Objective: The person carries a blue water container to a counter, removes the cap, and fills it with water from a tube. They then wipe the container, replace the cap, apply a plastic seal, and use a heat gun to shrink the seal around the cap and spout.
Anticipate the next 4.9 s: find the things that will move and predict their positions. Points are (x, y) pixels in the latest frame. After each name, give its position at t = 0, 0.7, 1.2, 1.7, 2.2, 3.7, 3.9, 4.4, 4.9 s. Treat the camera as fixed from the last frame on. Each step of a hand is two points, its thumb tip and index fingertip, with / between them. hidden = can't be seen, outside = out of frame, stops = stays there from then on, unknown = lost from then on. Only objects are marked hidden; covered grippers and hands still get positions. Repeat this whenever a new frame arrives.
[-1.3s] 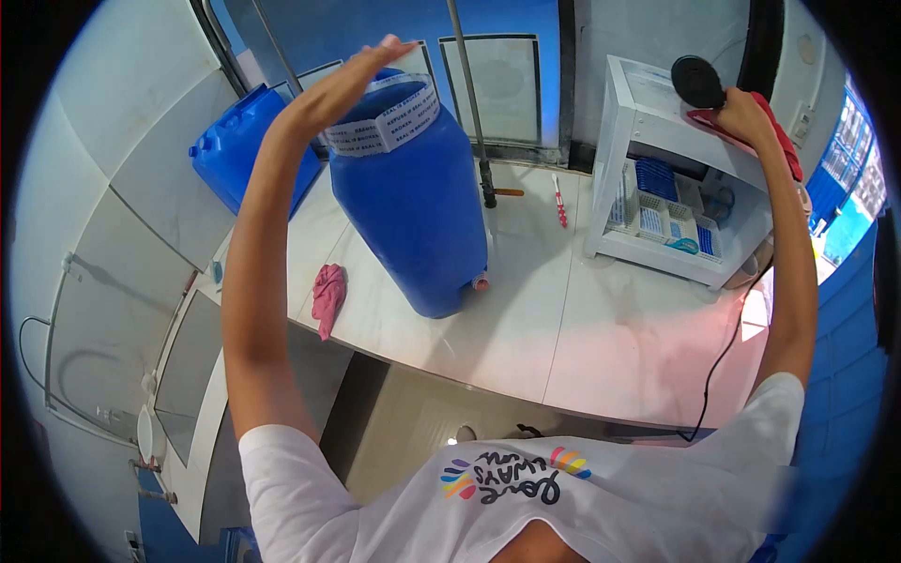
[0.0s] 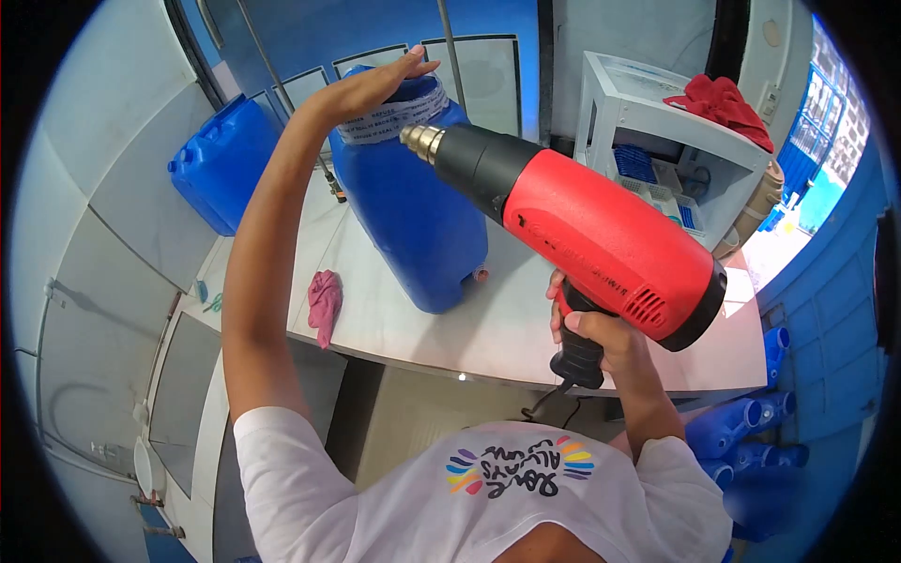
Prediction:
red and black heat gun: (591, 239) (617, 73) outside outside outside (582, 242) (600, 232) (623, 122) (625, 120)
left hand: (425, 56)/(436, 63) (376, 39)/(371, 39) (308, 123)/(317, 111) (311, 128)/(332, 114) (313, 132)/(324, 119) (278, 130)/(338, 123) (291, 113)/(338, 114) (419, 61)/(394, 59) (373, 44)/(366, 53)
right hand: (581, 317)/(565, 276) (635, 120)/(609, 125) (559, 15)/(552, 37) (558, 11)/(551, 29) outside/(474, 10) (558, 342)/(551, 288) (586, 315)/(576, 267) (640, 168)/(611, 166) (646, 163)/(616, 164)

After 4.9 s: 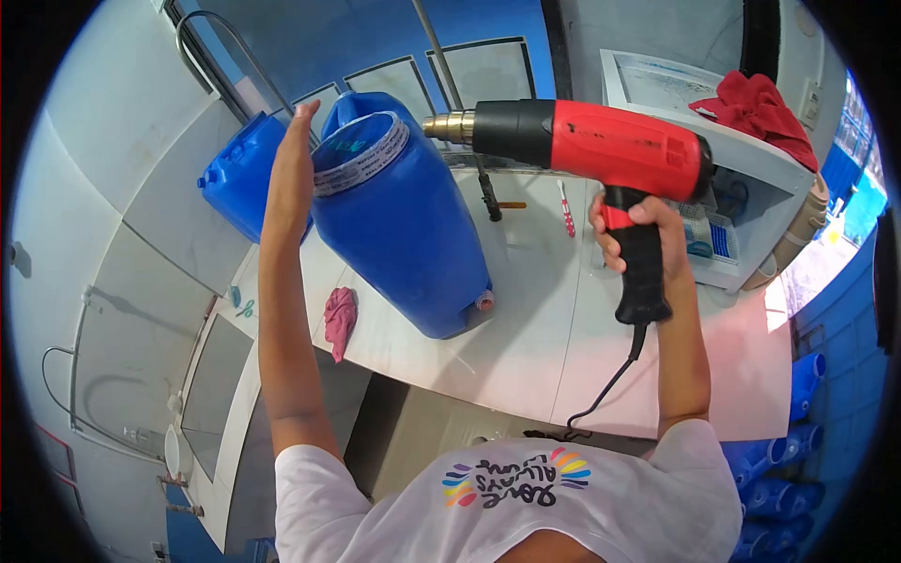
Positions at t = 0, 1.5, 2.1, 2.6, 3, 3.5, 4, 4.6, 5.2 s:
red and black heat gun: (612, 151) (270, 331) (484, 181) (467, 3) outside outside (586, 59) (699, 35) (640, 70)
left hand: (302, 107)/(318, 102) (206, 230)/(230, 211) (252, 173)/(292, 145) (276, 163)/(299, 146) (286, 158)/(305, 152) (280, 139)/(297, 134) (326, 80)/(350, 86) (400, 149)/(391, 107) (386, 147)/(386, 107)
right hand: (637, 209)/(602, 209) (270, 375)/(276, 355) (491, 330)/(503, 277) (525, 26)/(510, 53) outside/(489, 26) outside/(505, 12) (640, 104)/(606, 117) (709, 81)/(715, 96) (672, 94)/(680, 71)

